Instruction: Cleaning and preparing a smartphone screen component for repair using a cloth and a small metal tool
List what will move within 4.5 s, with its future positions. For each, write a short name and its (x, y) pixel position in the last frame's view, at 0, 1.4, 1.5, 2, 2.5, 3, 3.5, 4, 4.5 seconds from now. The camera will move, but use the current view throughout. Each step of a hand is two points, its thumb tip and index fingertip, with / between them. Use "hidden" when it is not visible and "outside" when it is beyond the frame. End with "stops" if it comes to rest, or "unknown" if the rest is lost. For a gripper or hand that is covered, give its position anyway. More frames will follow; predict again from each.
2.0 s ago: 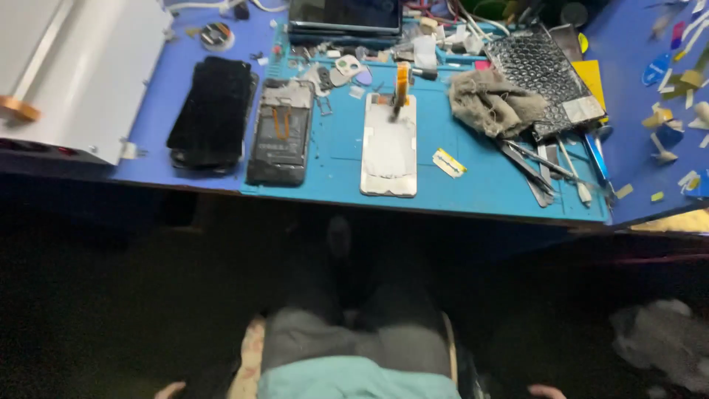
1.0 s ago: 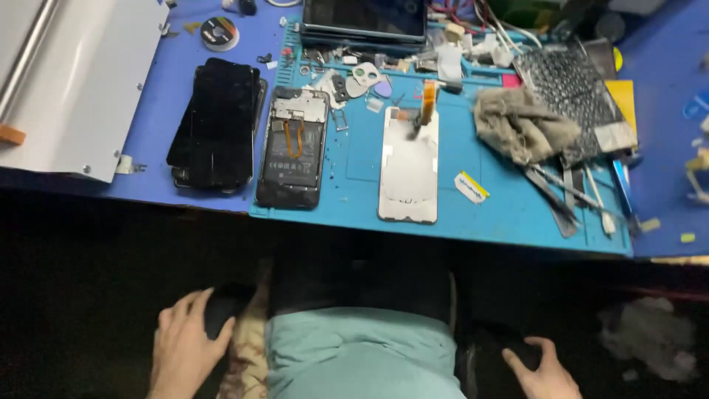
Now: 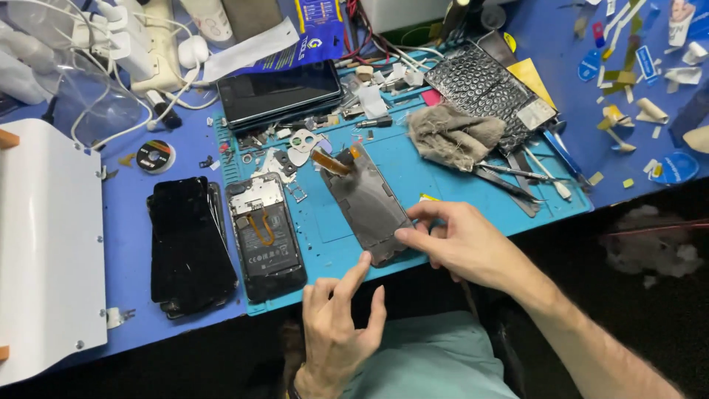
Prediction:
phone screen panel with orange flex cable: (369, 205) (398, 248) (367, 216) (354, 197) (366, 199) (365, 200) (377, 204) (385, 229) (394, 244)
gray cleaning cloth: (454, 136) (385, 208) (371, 211) (368, 234) (425, 210) (420, 221) (398, 250) (392, 194) (407, 216)
left hand: (382, 288)/(363, 259) (348, 224)/(394, 180) (328, 222)/(375, 183) (317, 220)/(388, 175) (315, 198)/(385, 165) (317, 195)/(371, 140) (324, 207)/(383, 140) (336, 218)/(403, 154) (340, 225)/(416, 179)
right hand: (401, 230)/(403, 224) (388, 222)/(387, 208) (386, 225)/(371, 213) (400, 256)/(379, 250) (430, 268)/(413, 256) (444, 240)/(424, 242) (430, 252)/(409, 241) (420, 236)/(395, 227) (422, 265)/(396, 257)

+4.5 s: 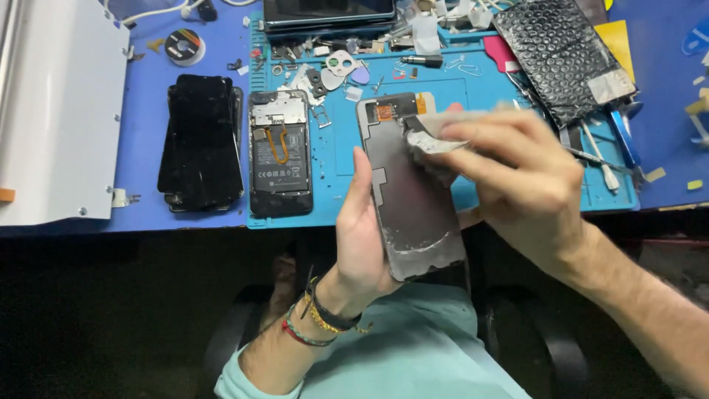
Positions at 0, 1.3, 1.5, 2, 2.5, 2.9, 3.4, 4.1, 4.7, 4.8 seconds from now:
phone screen panel with orange flex cable: (411, 186) (374, 149) (388, 181) (412, 227) (351, 261) (406, 209) (407, 197) stops
gray cleaning cloth: (434, 153) (420, 299) (553, 214) (532, 215) (515, 192) (496, 164) (566, 150) (533, 192) (471, 159) (466, 161)
razor blade with yellow tape: (464, 163) (464, 163) (464, 163) (464, 163) (464, 163) (458, 161) (509, 141) (507, 134) stops
left hand: (360, 145)/(454, 119) (329, 106)/(403, 77) (355, 123)/(436, 122) (324, 140)/(440, 159) (342, 239)/(354, 218) (399, 184)/(411, 168) (424, 208)/(419, 145) (475, 233)/(485, 217) (449, 197)/(449, 183) (447, 198)/(448, 184)
right hand: (439, 203)/(412, 192) (439, 258)/(409, 263) (562, 182)/(535, 186) (497, 180)/(497, 191) (480, 184)/(487, 163) (464, 170)/(474, 160) (509, 152)/(540, 142) (502, 201)/(511, 182) (481, 157)/(458, 147) (478, 162)/(454, 155)

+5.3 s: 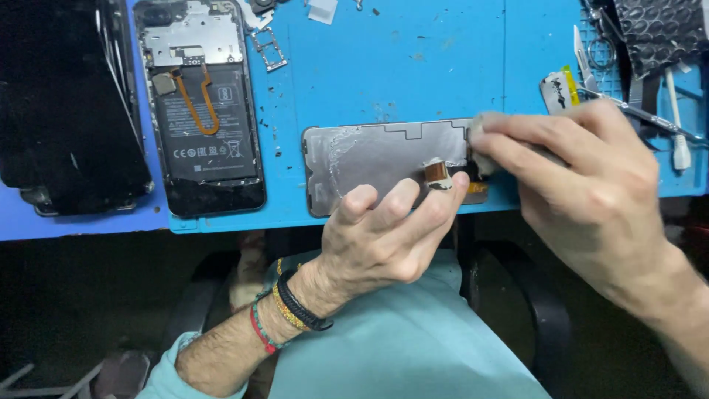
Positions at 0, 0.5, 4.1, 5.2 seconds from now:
thin metal pry tool: (642, 114) (642, 114) (599, 242) (625, 188)
left hand: (451, 204)/(461, 181) (451, 202)/(459, 184) (503, 225)/(472, 225) (189, 274)/(175, 283)
right hand: (503, 154)/(472, 150) (506, 156)/(467, 158) (598, 248)/(579, 224) (565, 162)/(607, 166)

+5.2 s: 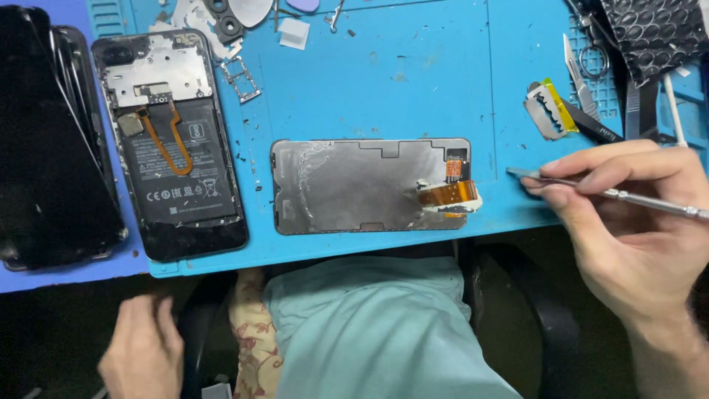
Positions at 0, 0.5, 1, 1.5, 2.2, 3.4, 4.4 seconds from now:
phone screen panel with orange flex cable: (370, 186) (370, 186) (356, 189) (339, 175) (347, 174) (340, 175) (337, 179)
thin metal pry tool: (620, 196) (594, 168) (563, 203) (556, 188) (559, 199) (569, 210) (573, 212)
left hand: (181, 302)/(168, 312) (484, 271)/(490, 224) (461, 219)/(453, 179) (435, 202)/(439, 172) (443, 195)/(440, 175) (427, 202)/(433, 176) (432, 199)/(431, 170)
right hand: (556, 177)/(599, 182) (515, 150)/(529, 160) (558, 197)/(515, 184) (553, 186)/(538, 156) (564, 197)/(522, 173) (537, 208)/(523, 168) (518, 180)/(518, 157)

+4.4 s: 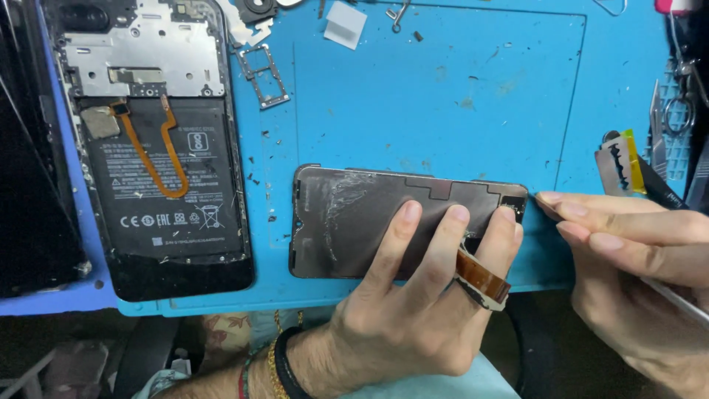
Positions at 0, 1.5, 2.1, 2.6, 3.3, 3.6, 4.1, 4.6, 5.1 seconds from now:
thin metal pry tool: (631, 272) (627, 267) (627, 269) (628, 269) (624, 269) (624, 272) (615, 264) stops
right hand: (572, 224)/(574, 197) (562, 227)/(561, 209) (565, 219)/(561, 198) (563, 214)/(558, 205) (558, 218)/(575, 235) (566, 232)/(564, 207) (555, 220)/(562, 232) (554, 222)/(555, 217) (549, 230)/(547, 216)

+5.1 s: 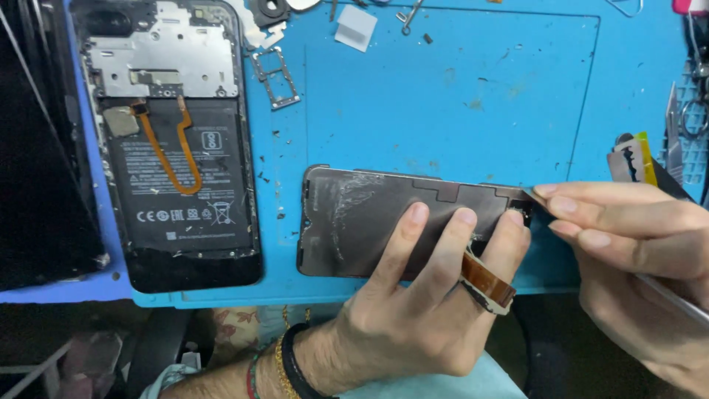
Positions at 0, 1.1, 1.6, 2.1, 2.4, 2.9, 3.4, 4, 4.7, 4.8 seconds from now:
thin metal pry tool: (629, 268) (648, 241) (652, 235) (648, 232) (651, 236) (642, 224) (639, 221) (647, 214) (648, 260) (631, 288)
left hand: (512, 269)/(518, 229) (523, 245)/(517, 229) (524, 252)/(516, 231) (522, 248)/(515, 228) (523, 241)/(516, 229) (523, 249)/(515, 229) (522, 252)/(515, 229) (523, 254)/(514, 233) (528, 260)/(526, 233) (530, 269)/(528, 236)
right hand: (560, 233)/(557, 219) (600, 239)/(576, 216) (592, 223)/(585, 220) (589, 211)/(575, 195) (604, 213)/(599, 208) (587, 211)/(590, 214) (583, 207)/(570, 213) (588, 205)/(581, 211) (669, 263)/(654, 210) (666, 306)/(626, 240)

